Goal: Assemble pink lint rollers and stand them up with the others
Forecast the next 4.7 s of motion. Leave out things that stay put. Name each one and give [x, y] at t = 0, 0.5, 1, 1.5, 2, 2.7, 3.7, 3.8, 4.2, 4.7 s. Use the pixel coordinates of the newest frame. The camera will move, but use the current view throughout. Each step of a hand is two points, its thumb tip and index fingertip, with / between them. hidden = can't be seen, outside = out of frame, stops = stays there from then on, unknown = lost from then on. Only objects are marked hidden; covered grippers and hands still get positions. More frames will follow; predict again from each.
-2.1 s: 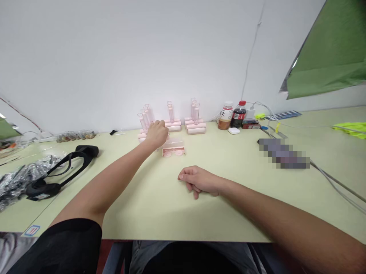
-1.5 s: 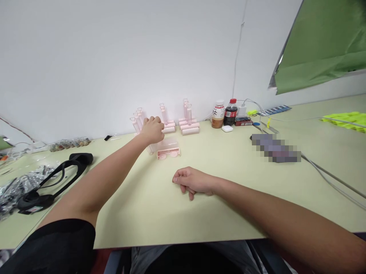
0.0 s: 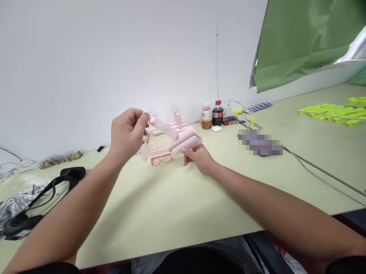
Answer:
pink lint roller frame: [184, 139] [150, 160] [125, 155] [128, 156] [147, 159] [167, 155] [168, 168] [168, 167] [170, 168] [170, 179]
translucent roller cover: [189, 145] [175, 159] [185, 154] [184, 149] [180, 146] stops
white adhesive roll: hidden [159, 159] [137, 153] [141, 153] [156, 158] [178, 161] [178, 166] [177, 164] [180, 158] [185, 154]
clear handle tube: [165, 128] [124, 168] [100, 167] [103, 165] [121, 167] hidden [155, 184] [155, 183] [151, 179] [150, 181]
pink heart-loop cap: [151, 119] [102, 174] [79, 176] [84, 172] [103, 172] hidden [146, 196] [146, 195] [140, 189] [141, 184]
left hand: [147, 114]/[146, 119] [152, 158]/[155, 160] [129, 151]/[134, 152] [132, 151]/[138, 152] [149, 156]/[154, 158] [173, 164]/[173, 153] [168, 172]/[164, 161] [167, 170]/[163, 160] [167, 158]/[165, 154] [168, 160]/[171, 159]
right hand: [180, 148]/[182, 145] [172, 160]/[171, 155] [191, 157]/[188, 149] [189, 152]/[186, 142] [183, 146]/[181, 134] [175, 168]/[175, 161] [174, 174]/[172, 164] [175, 173]/[173, 162] [176, 166]/[175, 157] [181, 160]/[180, 154]

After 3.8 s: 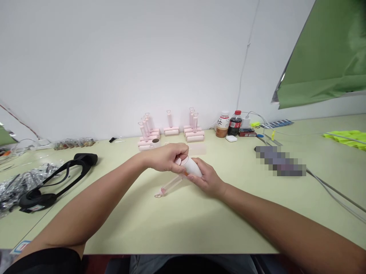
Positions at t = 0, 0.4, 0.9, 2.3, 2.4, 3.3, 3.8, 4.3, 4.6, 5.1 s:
pink lint roller frame: [183, 169] [186, 170] [184, 182] [174, 190] stops
white adhesive roll: [192, 167] [194, 162] [198, 159] [200, 161] [202, 159] [189, 151] [190, 150] [180, 144] [170, 152] [167, 153]
pink round end cap: hidden [190, 152] [190, 153] [189, 162] [189, 176] [189, 186] stops
pink round end cap: hidden hidden hidden hidden hidden [201, 157] [202, 158] [199, 165] [202, 164] [208, 162]
clear handle tube: [174, 183] [171, 178] [169, 179] [163, 189] stops
pink heart-loop cap: [161, 193] [156, 186] [156, 181] hidden hidden hidden hidden [148, 190] [148, 190] hidden
left hand: [183, 171]/[180, 161] [184, 160]/[183, 155] [183, 162]/[185, 161] [187, 165]/[189, 158] [187, 168]/[191, 160] [186, 145]/[181, 150] [187, 147]/[181, 152] [176, 142]/[172, 148] [164, 150]/[162, 155] [162, 152]/[162, 157]
right hand: [188, 176]/[186, 164] [190, 170]/[188, 160] [193, 164]/[192, 158] [202, 168]/[198, 160] [203, 166]/[200, 158] [200, 157]/[194, 151] [200, 154]/[196, 150] [197, 166]/[196, 164] [190, 175]/[188, 170] [207, 163]/[209, 169]

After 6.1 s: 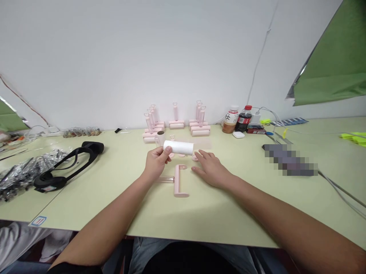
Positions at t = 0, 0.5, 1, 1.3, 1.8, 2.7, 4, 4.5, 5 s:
pink lint roller frame: [177, 180] [177, 180] [178, 179] [187, 170] [192, 174] [197, 157] [204, 151] stops
white adhesive roll: [178, 148] [218, 139] stops
clear handle tube: [166, 180] [166, 180] [172, 179] [174, 167] [173, 163] [172, 156] [198, 155] [201, 157] [201, 155]
left hand: [172, 146]/[171, 157] [181, 155]/[183, 155] [172, 183]/[173, 180] [182, 174]/[183, 167] [190, 180]/[191, 175] [180, 161]/[177, 158] [194, 158]/[192, 158] [194, 163]/[194, 164] [192, 158]/[193, 158]
right hand: [193, 167]/[193, 155] [218, 140]/[224, 136] [220, 144]/[224, 139] [201, 153]/[200, 160] [189, 172]/[190, 182] [201, 156]/[202, 161] [207, 157]/[207, 162] stops

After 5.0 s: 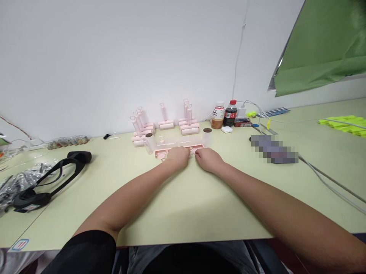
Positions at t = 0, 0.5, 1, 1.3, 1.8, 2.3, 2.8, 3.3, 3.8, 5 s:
clear handle tube: [191, 154] [186, 160] [164, 161] [163, 161] [153, 160] [170, 174] [165, 174] [183, 172] [212, 143] [205, 139]
pink heart-loop cap: hidden hidden [174, 173] [180, 169] [181, 178] [195, 128] [183, 133] [191, 136] stops
left hand: [184, 158]/[185, 158] [182, 164]/[181, 164] [178, 160]/[175, 161] [170, 152]/[170, 157] [148, 144]/[157, 158] [177, 156]/[177, 168] [180, 158]/[181, 170] [198, 180]/[192, 167] [189, 174]/[189, 171] [161, 113]/[163, 108]
right hand: [197, 155]/[198, 159] [197, 157]/[196, 158] [183, 168]/[180, 165] [178, 176]/[182, 176] [181, 184]/[182, 185] [195, 129]/[198, 130] [184, 131]/[188, 131] [188, 162]/[191, 161] [211, 143]/[215, 143] [213, 155]/[216, 158]

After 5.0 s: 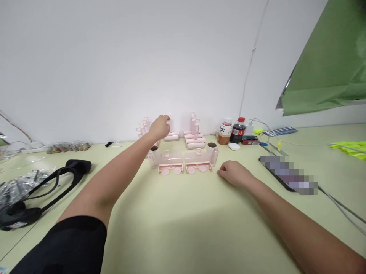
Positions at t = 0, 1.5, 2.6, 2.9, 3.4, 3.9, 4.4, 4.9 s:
pink lint roller frame with handle: [171, 135] [174, 169] [165, 174] [179, 182] [180, 193] [181, 199] [190, 192] [199, 232]
translucent roller cover: hidden [186, 167] hidden hidden hidden hidden hidden [171, 183]
white adhesive roll: hidden hidden [171, 163] [191, 177] [194, 186] [192, 184] [207, 164] [200, 180]
pink round end cap: hidden hidden hidden hidden [183, 176] [191, 162] [198, 150] [184, 179]
left hand: [167, 125]/[169, 120] [165, 177]/[165, 169] [167, 181]/[166, 179] [178, 191]/[173, 174] [184, 192]/[178, 175] [180, 188]/[170, 176] [188, 169]/[180, 165] [193, 189]/[186, 174]
right hand: [220, 172]/[223, 177] [182, 184]/[184, 177] [185, 178]/[179, 167] [187, 190]/[189, 182] [189, 197]/[191, 185] [189, 194]/[191, 182] [201, 175]/[205, 170] [203, 191]/[198, 181]

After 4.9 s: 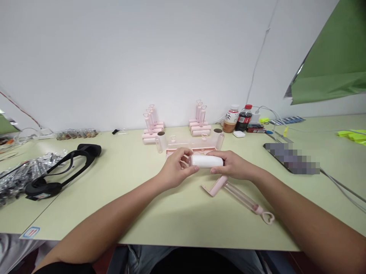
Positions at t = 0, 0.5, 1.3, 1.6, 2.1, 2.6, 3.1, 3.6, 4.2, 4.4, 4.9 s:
white adhesive roll: [207, 161] [191, 170] [187, 176] [185, 175] [184, 175] [185, 174] [156, 151] stops
pink round end cap: [191, 161] [176, 168] [173, 175] [172, 174] [167, 175] [169, 175] [167, 180] [167, 180] [174, 172] stops
pink round end cap: [223, 162] [207, 170] [204, 177] [203, 173] [202, 176] [204, 177] [199, 177] [193, 177] [186, 172] stops
left hand: [200, 168]/[193, 156] [182, 171]/[175, 166] [179, 178]/[172, 172] [178, 181]/[170, 174] [175, 180]/[167, 177] [176, 178]/[173, 180] [153, 146]/[151, 148] [162, 160]/[163, 157] [178, 175]/[176, 181] [178, 174]/[176, 179] [170, 175]/[170, 175]
right hand: [209, 171]/[204, 163] [206, 172]/[195, 168] [202, 179]/[192, 176] [203, 175]/[192, 171] [204, 175]/[200, 175] [204, 174]/[200, 173] [199, 175]/[196, 171] [198, 179]/[192, 173] [202, 185]/[185, 172] [201, 185]/[185, 172] [199, 184]/[184, 172]

